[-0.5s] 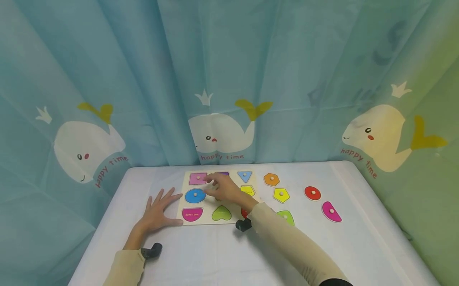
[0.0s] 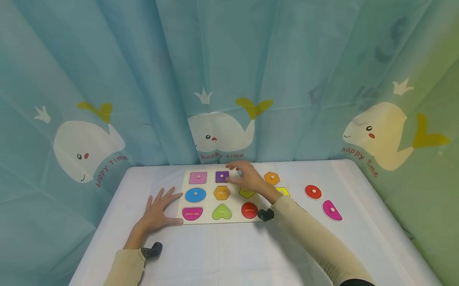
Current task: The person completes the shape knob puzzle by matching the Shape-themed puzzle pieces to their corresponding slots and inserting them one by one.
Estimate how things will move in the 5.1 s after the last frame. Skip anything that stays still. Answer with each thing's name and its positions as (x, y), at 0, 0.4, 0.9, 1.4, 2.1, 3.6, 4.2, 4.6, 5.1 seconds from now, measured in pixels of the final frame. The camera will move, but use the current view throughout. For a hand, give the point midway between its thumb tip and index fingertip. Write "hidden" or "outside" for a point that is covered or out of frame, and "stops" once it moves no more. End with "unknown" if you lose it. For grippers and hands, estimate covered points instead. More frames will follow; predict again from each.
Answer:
orange hexagon puzzle piece: (272, 178) (272, 178) (272, 178) (272, 178) (272, 178) (269, 175) (256, 174) (245, 178) (232, 184)
right hand: (226, 174) (248, 170) (268, 167) (272, 173) (272, 178) (270, 175) (255, 174) (244, 179) (231, 184)

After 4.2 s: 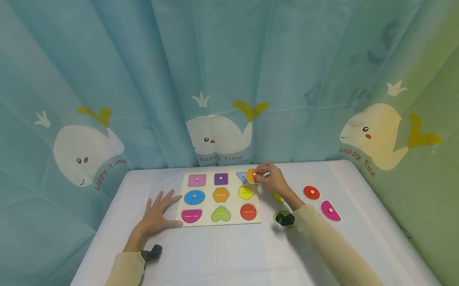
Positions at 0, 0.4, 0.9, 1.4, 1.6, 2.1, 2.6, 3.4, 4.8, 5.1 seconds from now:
orange hexagon puzzle piece: (254, 176) (243, 180) (230, 186) (223, 192) stops
right hand: (254, 176) (242, 180) (230, 186) (222, 192) (221, 193) (220, 195) (221, 195) (220, 195) (256, 185) (268, 187)

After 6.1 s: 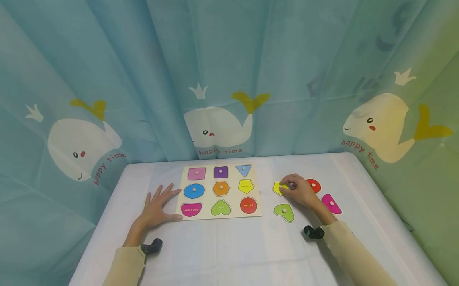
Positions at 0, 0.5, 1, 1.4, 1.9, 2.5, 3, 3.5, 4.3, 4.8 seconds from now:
yellow pentagon puzzle piece: (280, 188) (281, 188) (280, 188) (281, 188) (281, 188) (279, 187) (269, 181) (257, 179) (247, 185) (247, 186)
right hand: (280, 188) (281, 188) (281, 188) (281, 189) (281, 189) (279, 187) (269, 182) (258, 179) (247, 185) (245, 186)

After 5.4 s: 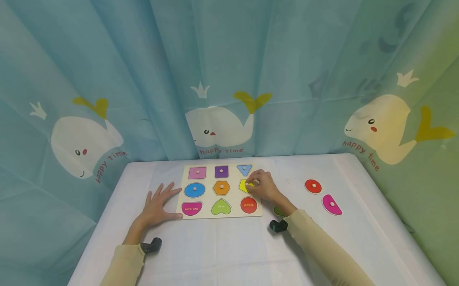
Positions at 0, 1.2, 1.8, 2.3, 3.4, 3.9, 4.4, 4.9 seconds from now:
magenta semicircle puzzle piece: (331, 205) (331, 205) (331, 205) hidden (331, 205) (331, 205) (329, 199) (308, 187)
right hand: (246, 186) (252, 186) (278, 183) (310, 189) (332, 204) (333, 205) (331, 199) (309, 187)

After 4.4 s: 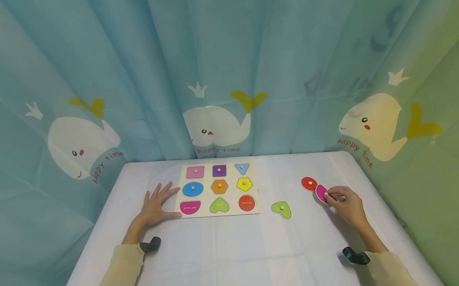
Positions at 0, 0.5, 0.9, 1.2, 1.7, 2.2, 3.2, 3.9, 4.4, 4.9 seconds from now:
magenta semicircle puzzle piece: (325, 195) (304, 184) (284, 177) (266, 173) (232, 176) (208, 187) (191, 207) stops
right hand: (327, 195) (306, 184) (284, 176) (265, 172) (231, 176) (207, 187) (189, 206) (188, 207) (188, 207) (206, 202)

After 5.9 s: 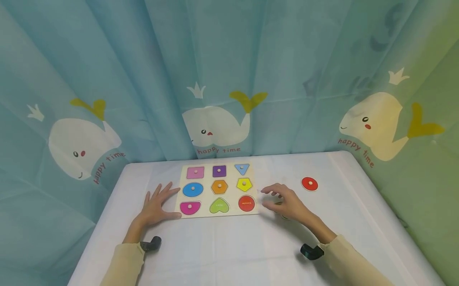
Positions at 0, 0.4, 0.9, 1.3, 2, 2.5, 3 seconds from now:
green heart puzzle piece: (281, 209) (281, 209) (281, 208) (280, 209) (280, 209) (280, 209) (274, 197)
right hand: (263, 200) (280, 207) (283, 211) (283, 211) (282, 211) (282, 210) (274, 198)

